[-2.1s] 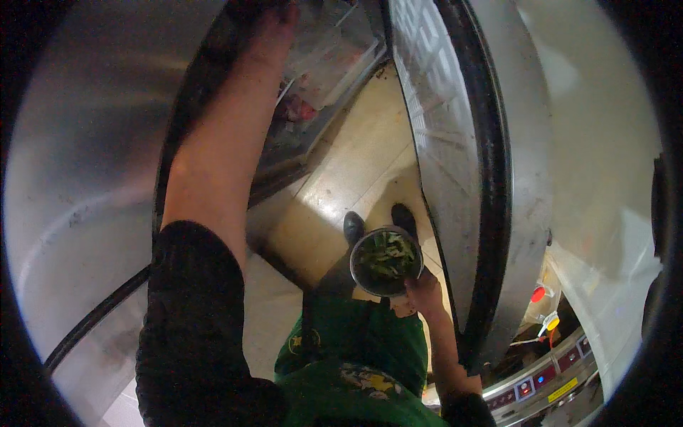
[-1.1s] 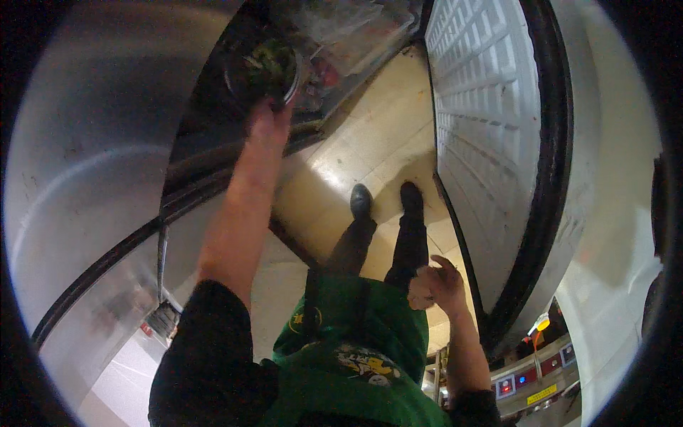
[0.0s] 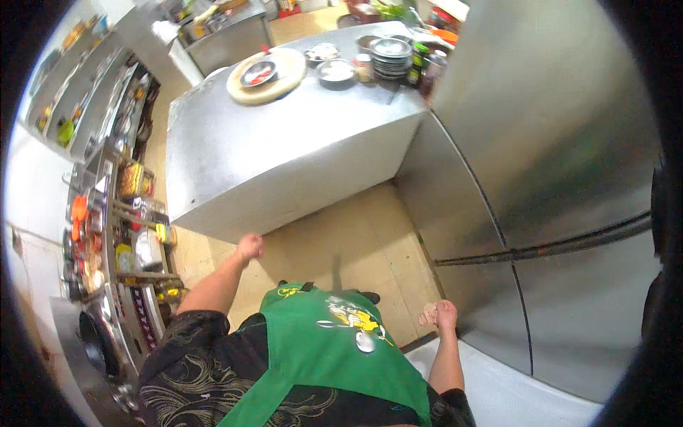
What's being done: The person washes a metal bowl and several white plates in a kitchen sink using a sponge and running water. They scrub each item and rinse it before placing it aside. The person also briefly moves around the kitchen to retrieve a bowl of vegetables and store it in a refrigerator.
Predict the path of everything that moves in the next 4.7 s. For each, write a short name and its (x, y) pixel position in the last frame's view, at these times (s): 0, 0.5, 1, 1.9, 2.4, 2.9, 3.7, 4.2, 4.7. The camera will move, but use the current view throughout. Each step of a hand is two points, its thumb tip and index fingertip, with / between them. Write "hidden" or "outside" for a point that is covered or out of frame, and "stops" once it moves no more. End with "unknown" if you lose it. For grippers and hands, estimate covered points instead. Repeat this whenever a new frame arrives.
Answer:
beige dishcloth: (429, 315) (300, 238) (233, 155) (170, 158) (149, 124) (166, 116) (148, 95) (144, 110) (152, 157)
left hand: (258, 246)/(258, 246) (208, 319)/(208, 320) (184, 319)/(185, 317) (130, 225)/(132, 223) (112, 167)/(114, 165) (110, 143)/(111, 142) (113, 124)/(115, 124) (132, 103)/(137, 100) (165, 95)/(170, 96)
right hand: (434, 306)/(433, 309) (310, 231)/(312, 224) (228, 160)/(229, 160) (171, 149)/(173, 150) (151, 117)/(153, 118) (165, 111)/(170, 110) (149, 90)/(152, 92) (146, 104)/(148, 108) (152, 155)/(152, 157)

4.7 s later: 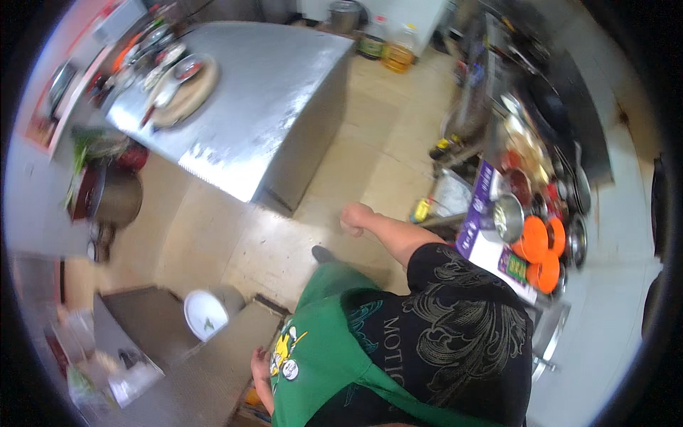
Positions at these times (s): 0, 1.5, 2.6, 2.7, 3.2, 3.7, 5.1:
beige dishcloth: (350, 225) (399, 222) hidden hidden (343, 368) (291, 385) outside
yellow dish soap bottle with red pump: (423, 210) (423, 210) (385, 190) (399, 213) (339, 401) (283, 406) outside
left hand: (267, 356)/(263, 351) (292, 221)/(291, 219) (343, 149)/(349, 146) (356, 151)/(363, 150) (404, 241)/(413, 244) (426, 349)/(430, 351) outside
right hand: (347, 225)/(351, 228) (405, 214)/(405, 216) (382, 211)/(382, 211) (386, 237)/(389, 237) (339, 380)/(339, 379) (284, 392)/(291, 389) outside

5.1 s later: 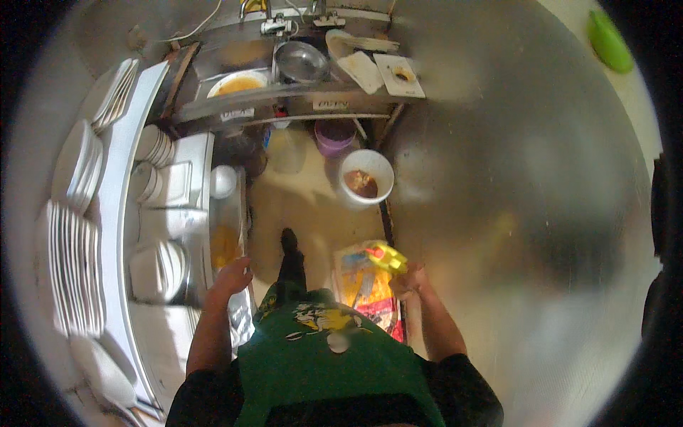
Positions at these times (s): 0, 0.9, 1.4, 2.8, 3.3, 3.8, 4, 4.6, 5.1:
beige dishcloth: (401, 284) (404, 30) (387, 18) hidden hidden (310, 40) (313, 36) (316, 35) (334, 25)
yellow dish soap bottle with red pump: (386, 257) (385, 23) (373, 26) stops
left hand: (254, 275)/(255, 261) (227, 157)/(226, 152) (234, 123)/(231, 120) (311, 30)/(318, 31) (312, 30)/(318, 31) (311, 33)/(311, 34) (311, 30)/(311, 33) (310, 28)/(305, 26) (320, 16)/(321, 12)
right hand: (406, 280)/(411, 276) (400, 17)/(402, 15) (383, 13)/(389, 10) (313, 27)/(315, 26) (312, 27)/(313, 27) (311, 36)/(309, 38) (319, 30)/(316, 35) (326, 31)/(320, 31) (340, 23)/(337, 22)

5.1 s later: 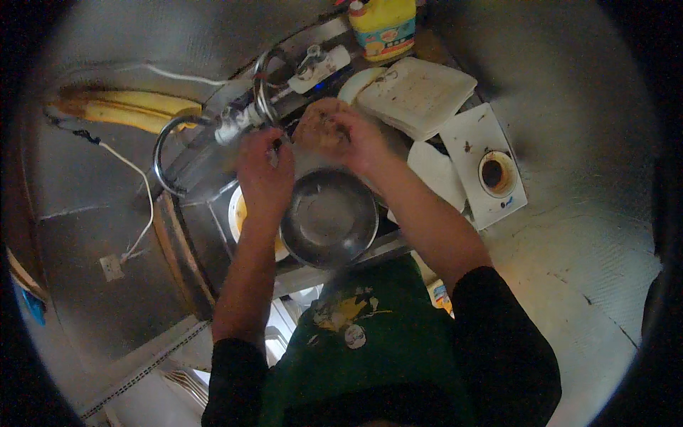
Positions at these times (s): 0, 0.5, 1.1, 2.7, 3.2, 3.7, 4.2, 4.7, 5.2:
beige dishcloth: (322, 128) (374, 47) (359, 53) hidden hidden hidden (313, 133) (295, 188) (256, 189)
large empty metal bowl: (329, 217) (329, 217) (329, 217) (329, 217) (329, 217) (329, 217) (329, 217) (274, 174) (296, 174)
left hand: (286, 144)/(278, 131) (363, 4)/(357, 2) (350, 12)/(352, 11) (285, 143)/(296, 136) (284, 141)/(291, 135) (281, 134)/(292, 131) (291, 218)/(290, 214) (274, 219)/(278, 210) (286, 223)/(292, 209)
right hand: (332, 112)/(323, 109) (398, 27)/(372, 27) (385, 36)/(361, 36) (287, 142)/(288, 123) (286, 146)/(287, 128) (289, 142)/(289, 122) (310, 119)/(303, 122) (298, 179)/(301, 165) (254, 193)/(251, 181)

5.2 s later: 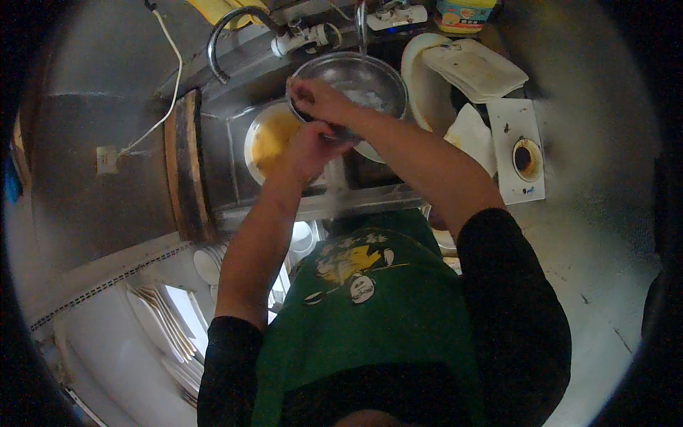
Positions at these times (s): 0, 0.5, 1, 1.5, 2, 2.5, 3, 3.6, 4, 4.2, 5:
beige dishcloth: (302, 98) (313, 79) (336, 73) (352, 78) hidden hidden hidden (306, 81) (322, 73) (338, 84) (435, 125)
large empty metal bowl: (349, 95) (342, 106) (331, 109) (308, 109) (325, 80) (373, 71) (354, 97) (336, 105) (311, 100) (314, 90) (398, 69)
left hand: (326, 136)/(334, 126) (330, 143)/(336, 138) (322, 147)/(329, 141) (293, 146)/(297, 138) (343, 135)/(343, 128) (369, 114)/(367, 111) (309, 81)/(320, 82) (321, 142)/(322, 123) (306, 135)/(306, 111) (305, 127)/(303, 104) (339, 59)/(347, 64)
right hand: (300, 101)/(299, 90) (316, 84)/(312, 76) (329, 81)/(334, 67) (349, 93)/(351, 80) (359, 116)/(365, 107) (394, 126)/(409, 107) (408, 140)/(418, 110) (314, 99)/(310, 77) (322, 86)/(324, 73) (334, 100)/(335, 81) (441, 101)/(439, 91)

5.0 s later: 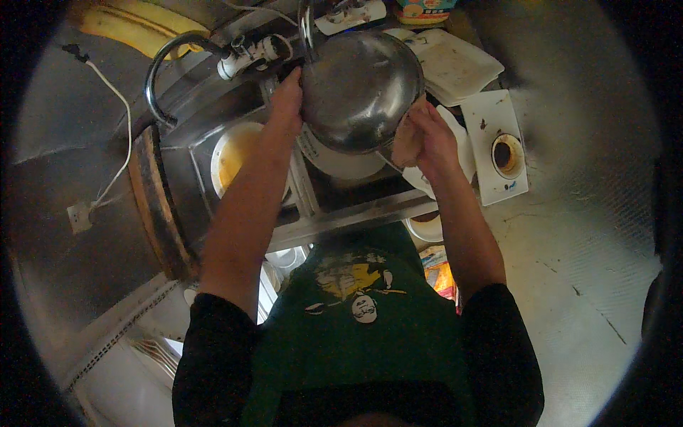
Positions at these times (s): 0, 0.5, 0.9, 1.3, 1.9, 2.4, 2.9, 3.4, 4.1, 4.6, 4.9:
beige dishcloth: (408, 139) (351, 156) (373, 93) (424, 106) (329, 109) (324, 80) (325, 96) (420, 19) (402, 7) (321, 90) hidden
large empty metal bowl: (361, 92) (289, 130) (311, 122) (312, 87) (190, 200) (162, 258) stops
left hand: (295, 72)/(304, 75) (229, 127)/(242, 127) (255, 149)/(263, 146) (294, 139)/(297, 133) (212, 218)/(212, 214) (189, 249)/(187, 250) (280, 151)/(281, 138) outside outside (310, 81)/(319, 77) (307, 84)/(318, 78)
right hand: (413, 112)/(410, 99) (343, 150)/(340, 140) (376, 107)/(372, 93) (424, 96)/(427, 85) (328, 72)/(317, 76) (328, 44)/(321, 49) (345, 77)/(330, 72) (428, 14)/(420, 6) outside (311, 79)/(314, 74) (309, 85)/(309, 79)

